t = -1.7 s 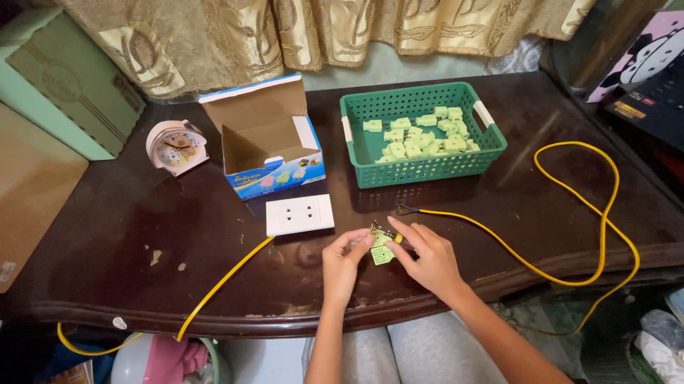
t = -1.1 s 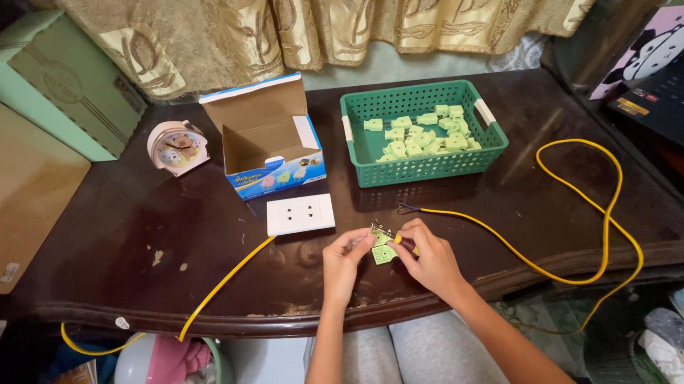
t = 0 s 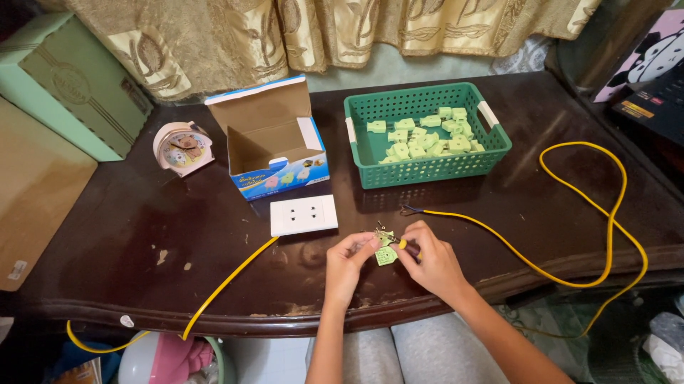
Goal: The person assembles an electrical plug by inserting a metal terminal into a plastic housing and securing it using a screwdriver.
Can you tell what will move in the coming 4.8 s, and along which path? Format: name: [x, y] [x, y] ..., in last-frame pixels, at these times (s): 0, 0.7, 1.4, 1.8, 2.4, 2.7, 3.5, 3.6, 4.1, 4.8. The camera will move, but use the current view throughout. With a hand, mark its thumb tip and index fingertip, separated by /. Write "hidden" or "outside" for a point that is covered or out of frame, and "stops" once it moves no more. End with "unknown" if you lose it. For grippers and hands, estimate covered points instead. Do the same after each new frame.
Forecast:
yellow and maroon screwdriver: [403, 244] [401, 242] [401, 233] [403, 243] [402, 240] [403, 241] [416, 230] [415, 231] [418, 229] [398, 236]
brass plug terminal: [378, 234] [376, 234] [376, 233] [377, 234] [377, 234] [377, 235] [376, 251] stops
brass plug terminal: hidden hidden hidden hidden hidden hidden [363, 234] [363, 234] [364, 234] [368, 219]
left hand: [378, 242]/[376, 234] [376, 241]/[374, 234] [376, 241]/[374, 233] [378, 241]/[376, 234] [376, 243]/[377, 237] [376, 244]/[377, 239] [371, 255]/[377, 257] [369, 256]/[379, 254] [357, 245]/[357, 238] [365, 228]/[366, 230]
right hand: [396, 248]/[404, 239] [391, 246]/[390, 225] [396, 237]/[395, 227] [396, 248]/[400, 228] [396, 244]/[401, 236] [398, 245]/[404, 241] [408, 230]/[412, 229] [408, 230]/[412, 230] [405, 231]/[413, 223] [393, 243]/[394, 232]

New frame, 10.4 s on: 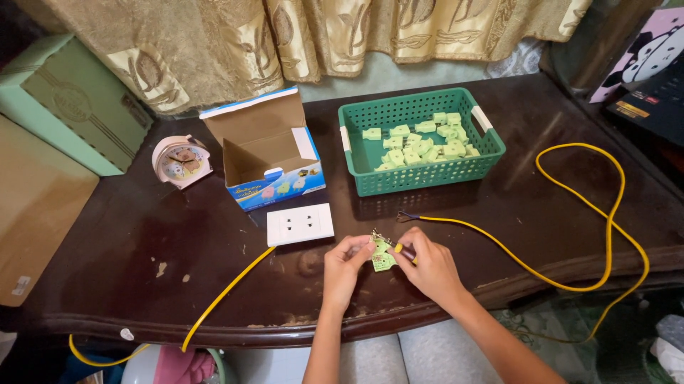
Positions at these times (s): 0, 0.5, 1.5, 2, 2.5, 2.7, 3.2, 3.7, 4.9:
yellow and maroon screwdriver: [399, 249] [395, 240] [401, 244] [400, 244] [399, 245] [401, 247] [401, 242] [401, 243] [408, 237]
brass plug terminal: [373, 235] [372, 234] [375, 234] [375, 235] [375, 235] [375, 235] [377, 235] [377, 236] [379, 264]
left hand: [375, 245]/[372, 236] [374, 244]/[372, 235] [379, 244]/[377, 235] [378, 244]/[376, 235] [378, 244]/[376, 234] [378, 244]/[376, 234] [378, 244]/[376, 235] [378, 246]/[376, 237] [372, 271]/[381, 267]
right hand: [393, 254]/[401, 242] [392, 243]/[393, 233] [396, 249]/[400, 237] [395, 249]/[397, 238] [395, 251]/[395, 239] [397, 253]/[402, 241] [397, 244]/[395, 234] [397, 247]/[399, 238] [404, 239]/[412, 236]

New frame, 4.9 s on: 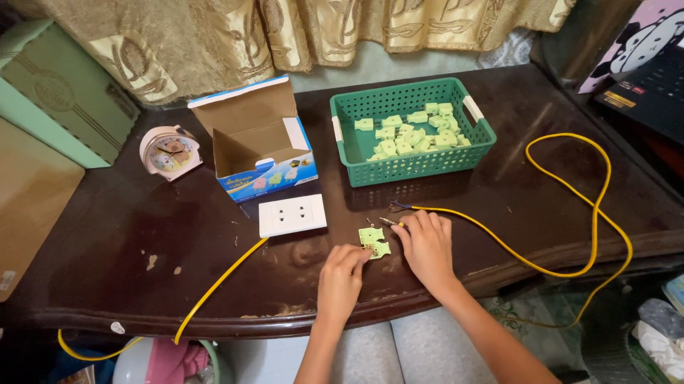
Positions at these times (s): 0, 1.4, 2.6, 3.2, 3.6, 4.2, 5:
yellow and maroon screwdriver: [398, 224] [426, 234] stops
light green plug housing base: [378, 250] [374, 254] [367, 254] [392, 236] [377, 227] [361, 227] [349, 214]
light green plug housing cover: [371, 235] [368, 233] [367, 250] [392, 233] [377, 226] [361, 226] [348, 214]
brass plug terminal: [370, 252] hidden [355, 256] hidden hidden hidden hidden
left hand: [363, 258]/[372, 255] [368, 262]/[366, 260] [343, 238]/[346, 235] [377, 232]/[370, 231] [365, 227]/[361, 232] [361, 223]/[351, 227] [350, 222]/[350, 213]
right hand: [394, 227]/[402, 224] [366, 235]/[367, 229] [366, 259]/[366, 255] [394, 242]/[391, 222] [377, 226]/[378, 212] [371, 225]/[363, 212] [353, 241]/[351, 215]

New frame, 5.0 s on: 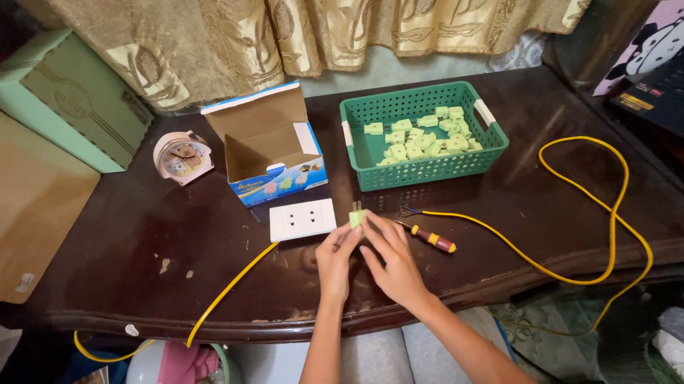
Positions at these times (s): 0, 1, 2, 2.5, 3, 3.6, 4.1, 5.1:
yellow and maroon screwdriver: [431, 238] [431, 238] [431, 238] [393, 236] [385, 242] [377, 237] [381, 236] [386, 243]
right hand: [362, 247]/[360, 221] [378, 227]/[383, 228] [399, 223]/[411, 211] [391, 240]/[395, 228] [377, 244]/[387, 240] [379, 232]/[381, 223] [381, 236]/[380, 230] [379, 250]/[386, 225]

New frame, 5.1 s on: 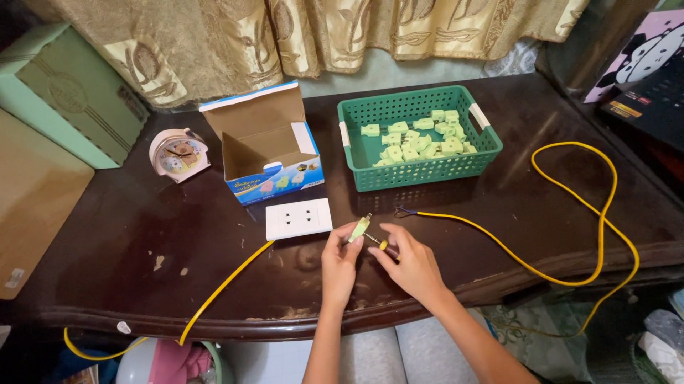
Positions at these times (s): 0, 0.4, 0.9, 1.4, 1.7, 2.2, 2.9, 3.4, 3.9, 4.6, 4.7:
yellow and maroon screwdriver: [384, 245] [382, 238] [384, 249] [379, 243] [387, 249] [389, 258] [388, 264] [379, 258] [376, 249] [377, 256] [378, 258]
right hand: [375, 252]/[382, 227] [376, 242]/[382, 237] [375, 256]/[379, 234] [383, 243]/[378, 233] [375, 257]/[390, 243] [388, 236]/[378, 264] [382, 239]/[367, 260] [381, 242]/[372, 267] [375, 250]/[370, 266] [378, 248]/[376, 261] [377, 243]/[370, 264]

